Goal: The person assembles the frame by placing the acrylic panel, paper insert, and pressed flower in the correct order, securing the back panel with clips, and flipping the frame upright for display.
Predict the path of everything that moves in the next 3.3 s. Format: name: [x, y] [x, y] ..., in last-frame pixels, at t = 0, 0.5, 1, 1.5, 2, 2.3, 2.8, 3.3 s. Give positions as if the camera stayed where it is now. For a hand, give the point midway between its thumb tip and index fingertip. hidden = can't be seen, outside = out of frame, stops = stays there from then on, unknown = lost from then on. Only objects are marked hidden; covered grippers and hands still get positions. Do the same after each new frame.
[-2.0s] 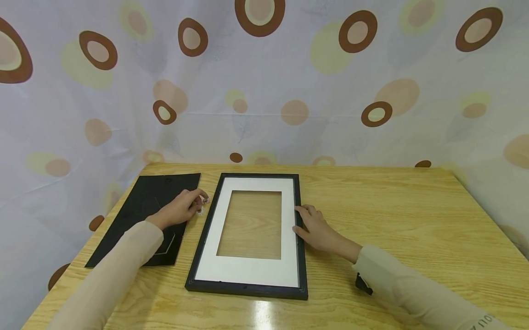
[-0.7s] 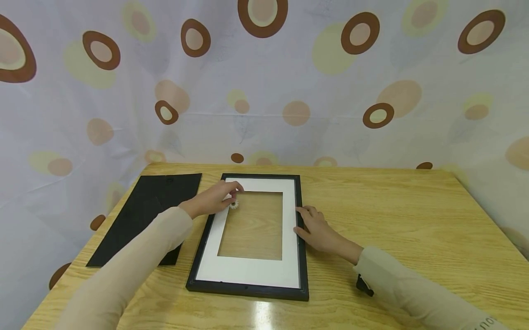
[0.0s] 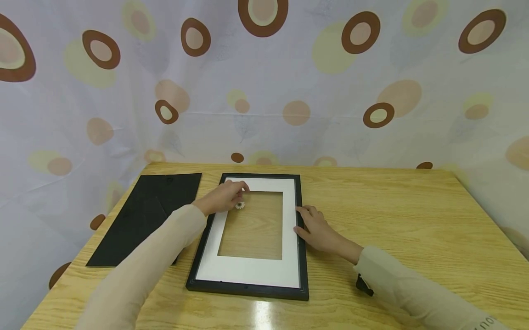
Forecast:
left hand: [252, 194] [246, 190] [227, 188] [219, 192] stops

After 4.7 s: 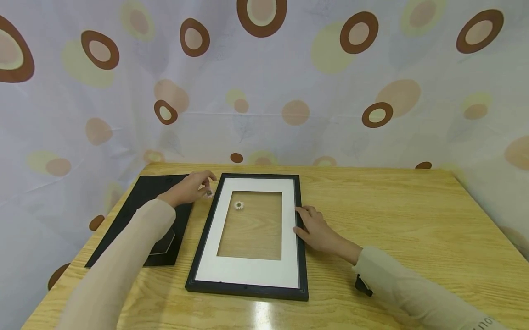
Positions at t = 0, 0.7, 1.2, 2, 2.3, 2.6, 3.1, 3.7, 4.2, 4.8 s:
small pink pressed flower: [208, 193] [236, 199] [254, 204] [262, 206] stops
left hand: [222, 184] [249, 190] [266, 195] [273, 197] [271, 195] [260, 190] [232, 185] [192, 186] [169, 193] [151, 202]

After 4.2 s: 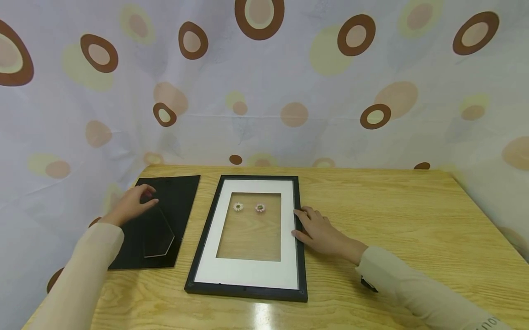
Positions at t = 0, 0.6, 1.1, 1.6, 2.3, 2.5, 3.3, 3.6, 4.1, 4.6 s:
black back panel with stand: [149, 219] [149, 219] [149, 219] [149, 220] [152, 221] [152, 220] [153, 216] [152, 212] [155, 200] [174, 196]
left hand: [168, 195] [151, 204] [150, 205] [151, 207] [152, 204] [153, 203] [149, 197] [146, 193] [148, 182] [165, 179]

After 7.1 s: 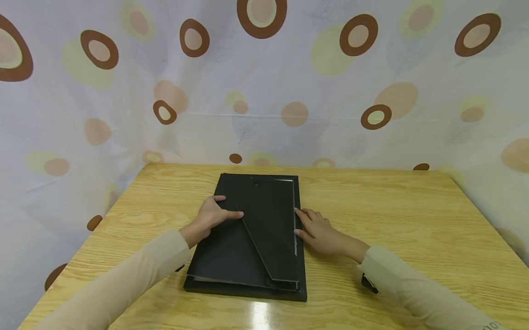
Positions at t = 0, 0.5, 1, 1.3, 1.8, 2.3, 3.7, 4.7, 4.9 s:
left hand: [241, 203] [242, 202] [241, 202] [240, 202] [237, 204] [227, 200] stops

